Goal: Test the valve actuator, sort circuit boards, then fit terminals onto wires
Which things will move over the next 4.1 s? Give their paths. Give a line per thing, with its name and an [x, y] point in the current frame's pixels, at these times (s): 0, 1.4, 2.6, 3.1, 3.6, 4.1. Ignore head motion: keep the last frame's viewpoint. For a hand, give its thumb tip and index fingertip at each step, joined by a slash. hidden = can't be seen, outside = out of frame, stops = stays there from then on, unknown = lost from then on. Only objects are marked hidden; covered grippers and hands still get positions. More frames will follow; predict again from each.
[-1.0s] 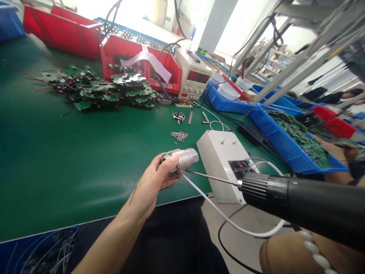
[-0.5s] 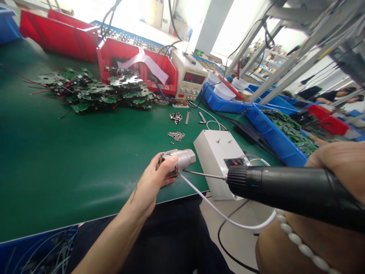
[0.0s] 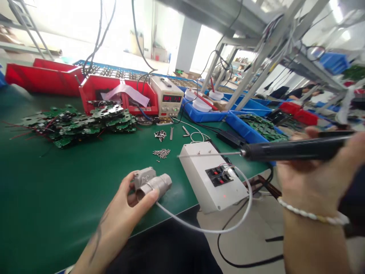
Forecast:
metal ball valve with grey actuator: [151, 185] [156, 193] [170, 202] [168, 202] [160, 193] [161, 193]
left hand: [156, 185]/[140, 171] [149, 177]/[161, 177] [179, 208]/[169, 186] [176, 214]/[168, 186] [152, 180]/[162, 178] [152, 179]/[162, 178]
right hand: [330, 138]/[317, 137] [197, 142]/[198, 150] [202, 144]/[198, 148] [200, 143]/[199, 151] [195, 148]/[197, 150] [195, 148]/[198, 149]

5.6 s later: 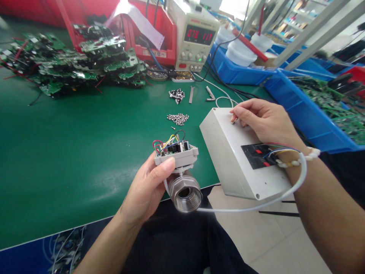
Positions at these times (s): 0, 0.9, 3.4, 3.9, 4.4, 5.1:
metal ball valve with grey actuator: [181, 173] [183, 176] hidden [191, 201] stops
left hand: [174, 156]/[183, 153] [181, 165]/[185, 153] unknown
right hand: [232, 108]/[232, 115] [233, 108]/[231, 115] [241, 101]/[234, 120] [229, 116]/[230, 116] [228, 116]/[228, 117] [239, 102]/[233, 121]

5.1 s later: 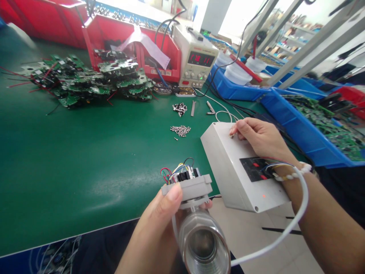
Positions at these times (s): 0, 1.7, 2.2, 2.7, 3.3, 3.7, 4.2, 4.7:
metal ball valve with grey actuator: [193, 210] [165, 166] [165, 166] [165, 166] [185, 176] [201, 186] [185, 202] [190, 210]
right hand: [236, 120]/[232, 135] [234, 120]/[231, 136] [242, 117]/[233, 136] [234, 121]/[231, 134] [231, 127]/[229, 133] stops

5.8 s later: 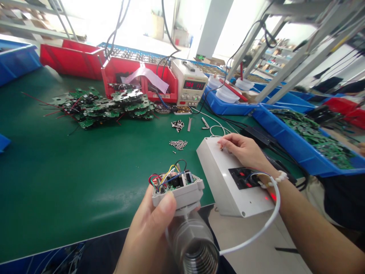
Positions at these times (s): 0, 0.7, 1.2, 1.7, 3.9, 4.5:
metal ball valve with grey actuator: [184, 213] [184, 216] [184, 218] [185, 221] [189, 220] [192, 222]
left hand: [173, 186]/[183, 185] [180, 194]/[178, 182] [182, 198]/[179, 181] [179, 194]/[197, 195] [174, 195]/[193, 199] [175, 194]/[190, 200]

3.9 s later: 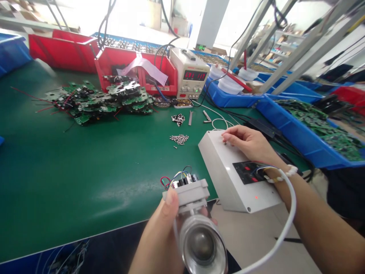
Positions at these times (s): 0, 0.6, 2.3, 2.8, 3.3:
metal ball valve with grey actuator: [193, 217] [196, 219] hidden [193, 241] [164, 187]

